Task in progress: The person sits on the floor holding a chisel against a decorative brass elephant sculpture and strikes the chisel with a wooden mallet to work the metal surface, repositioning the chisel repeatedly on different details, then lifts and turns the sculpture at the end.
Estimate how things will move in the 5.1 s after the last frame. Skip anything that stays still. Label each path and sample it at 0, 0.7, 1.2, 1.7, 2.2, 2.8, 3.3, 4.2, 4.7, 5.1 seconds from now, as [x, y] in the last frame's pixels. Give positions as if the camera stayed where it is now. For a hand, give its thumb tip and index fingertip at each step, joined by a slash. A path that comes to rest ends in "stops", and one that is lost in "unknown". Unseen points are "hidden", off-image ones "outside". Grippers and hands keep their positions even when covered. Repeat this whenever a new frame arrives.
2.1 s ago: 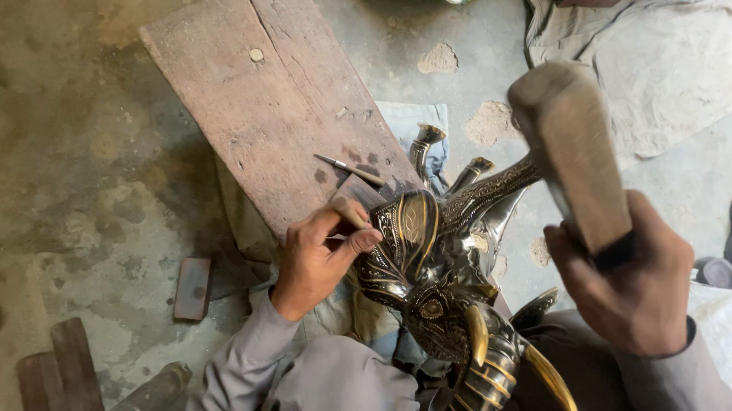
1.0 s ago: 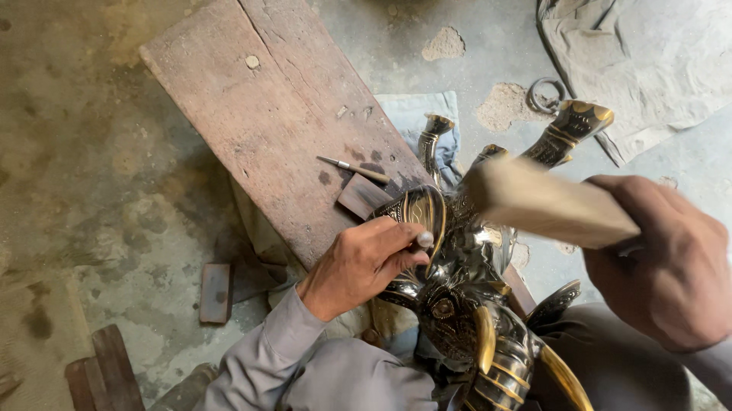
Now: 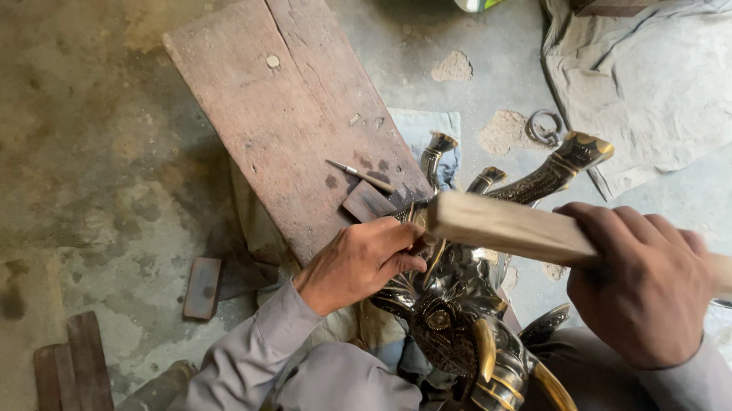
wooden mallet stick: [555, 237] [548, 239] [566, 227] [551, 231] [548, 228] [556, 202] [548, 217] [544, 208] [535, 193] [537, 197]
chisel with a thick round handle: [424, 243] [414, 242] [416, 240] [419, 231] [415, 229] [410, 223] [404, 224] [400, 218] [396, 216] [394, 211]
left hand: [426, 266]/[421, 237] [420, 263]/[422, 228] [418, 260]/[416, 231] [420, 258]/[414, 230] [420, 252]/[413, 229] [411, 241]/[416, 219] [414, 245]/[404, 224] [410, 239]/[401, 218] [406, 241]/[400, 212] [403, 228]/[394, 212]
right hand: [585, 261]/[573, 216] [587, 266]/[581, 214] [561, 253]/[574, 215] [585, 258]/[573, 212] [592, 253]/[578, 210] [580, 241]/[588, 198] [578, 241]/[581, 192] [583, 232]/[578, 181] [578, 219]/[566, 169] [582, 213]/[562, 170]

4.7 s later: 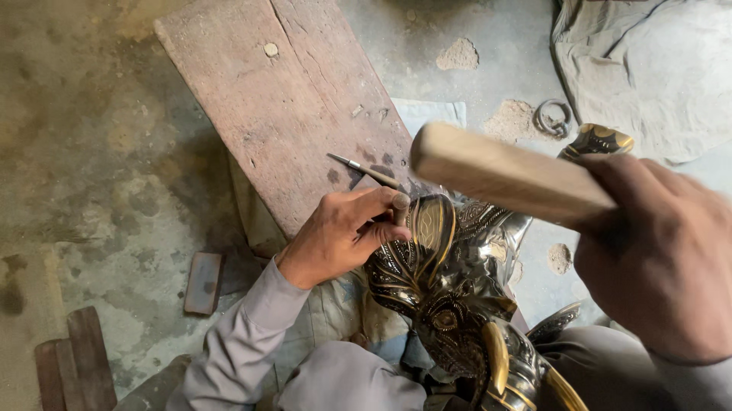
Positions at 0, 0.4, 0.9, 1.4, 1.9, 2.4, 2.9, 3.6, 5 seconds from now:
wooden mallet stick: [547, 188] [549, 192] [538, 182] [549, 145] [537, 173] [536, 154] [540, 164] [585, 259] [576, 206]
chisel with a thick round handle: [400, 211] [398, 206] [398, 204] [399, 199] [397, 195] [398, 185] [400, 180] [375, 239] [397, 168]
left hand: [411, 237]/[404, 207] [408, 225]/[399, 207] [410, 227]/[402, 199] [407, 226]/[399, 191] [407, 221]/[404, 189] [409, 213]/[402, 176] [411, 206]/[395, 181] [397, 269]/[376, 247] [417, 178]/[403, 152]
right hand: [592, 216]/[581, 163] [596, 209]/[577, 164] [583, 208]/[570, 156] [568, 195]/[577, 149] [578, 187]/[572, 157] [587, 193]/[583, 154] [593, 184]/[579, 148] [610, 295]/[619, 240] [586, 270]/[617, 212]

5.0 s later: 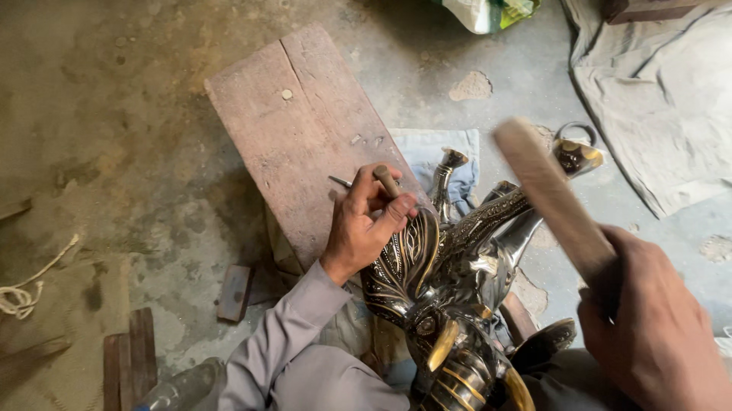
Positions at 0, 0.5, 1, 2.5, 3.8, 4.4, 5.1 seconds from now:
wooden mallet stick: [568, 223] [488, 64] [462, 112] [479, 154] [474, 117] [466, 104] [470, 111]
chisel with a thick round handle: [392, 188] [393, 186] [392, 184] [391, 190] [398, 187] [402, 184] [406, 181]
right hand: [585, 290]/[609, 228] [528, 157]/[533, 97] [523, 138]/[511, 105] [512, 158]/[505, 155] [540, 167]/[531, 123] [541, 139]/[528, 127] [532, 156]/[522, 125]

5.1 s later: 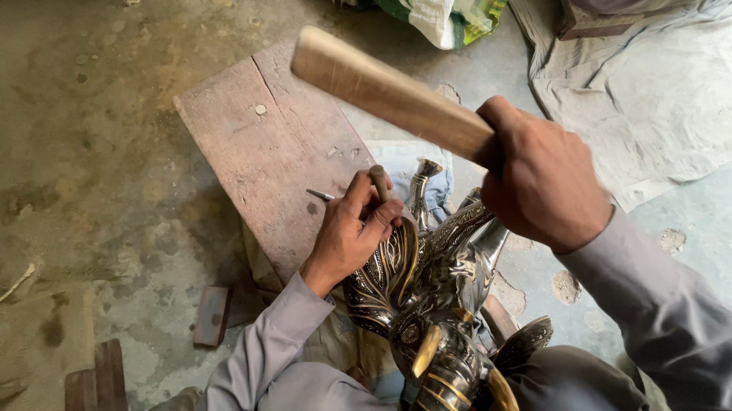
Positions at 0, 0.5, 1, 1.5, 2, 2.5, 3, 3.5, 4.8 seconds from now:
wooden mallet stick: [440, 121] [488, 158] [487, 160] [468, 130] [496, 163] [487, 117] [431, 142] [445, 157] [444, 140]
right hand: [501, 162]/[490, 133] [508, 148]/[508, 152] [516, 152]/[518, 162] [521, 177]/[512, 142] [530, 171]/[529, 160] [514, 195]/[516, 128] [483, 171]/[472, 149] [500, 164]/[484, 153] [494, 186]/[493, 155]

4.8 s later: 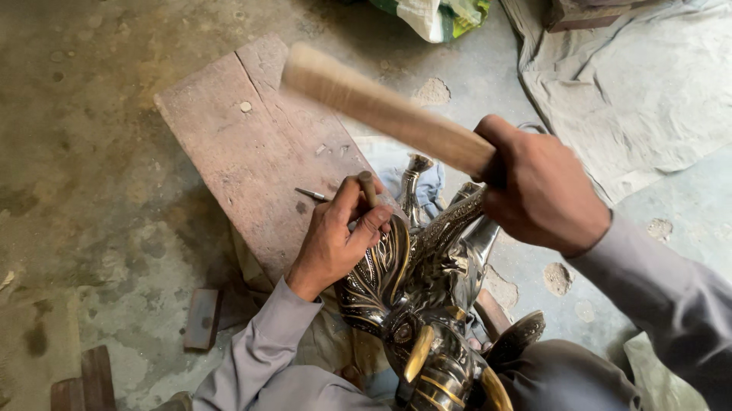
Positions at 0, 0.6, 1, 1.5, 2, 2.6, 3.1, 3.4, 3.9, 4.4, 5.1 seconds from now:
wooden mallet stick: [435, 135] [465, 160] [452, 148] [447, 106] [415, 133] [423, 155] [423, 143] [423, 154] [454, 174] [389, 146] [456, 177]
chisel with a thick round handle: [372, 196] [379, 198] [363, 197] [372, 205] [370, 204] [368, 204] [369, 204] [363, 209] [365, 208] [358, 225] [369, 224]
left hand: [388, 209]/[380, 194] [394, 215]/[386, 203] [380, 210]/[367, 201] [389, 215]/[371, 212] [385, 214]/[371, 211] [384, 214]/[370, 213] [384, 216]/[373, 212] [382, 217]/[370, 211] [380, 216]/[371, 212] [375, 229]/[361, 232] [383, 226]/[372, 226]
right hand: [486, 181]/[484, 150] [504, 173]/[504, 160] [503, 180]/[495, 149] [483, 187]/[482, 141] [472, 164]/[465, 150] [482, 170]/[472, 155] [485, 180]/[478, 158] [493, 186]/[479, 159] [501, 197]/[501, 175] [486, 177]/[471, 141] [467, 168]/[470, 159]

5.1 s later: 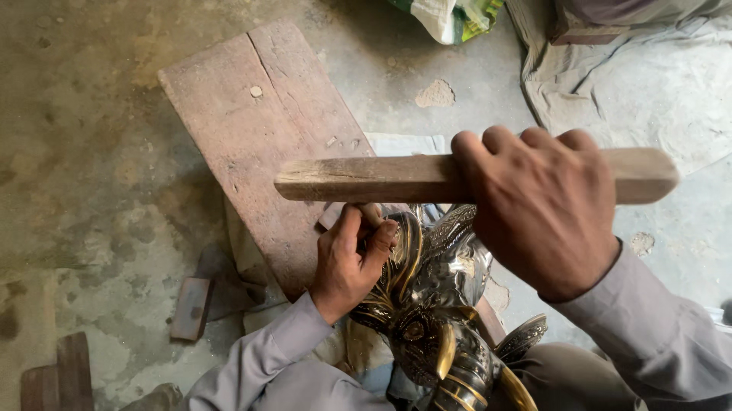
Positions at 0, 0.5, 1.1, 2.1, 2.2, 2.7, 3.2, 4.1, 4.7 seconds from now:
wooden mallet stick: [469, 179] [459, 178] [447, 182] [418, 211] [423, 212] [408, 215] [414, 205] [535, 133] [495, 202]
chisel with a thick round handle: [376, 220] [379, 220] [380, 220] hidden hidden hidden hidden [416, 206] [415, 207]
left hand: [392, 224]/[379, 223] [396, 225]/[381, 226] [397, 225]/[383, 223] [375, 229]/[367, 214] [371, 228]/[363, 217] [365, 228]/[355, 221] [370, 226]/[362, 218] [425, 224]/[419, 206] [425, 228]/[415, 210]
right hand: [480, 171]/[485, 162] [483, 177]/[483, 169] [495, 183]/[486, 178] [510, 270]/[503, 213] [507, 264]/[499, 210] [490, 265]/[486, 207] [498, 261]/[492, 203] [519, 224]/[529, 172] [538, 221]/[529, 208]

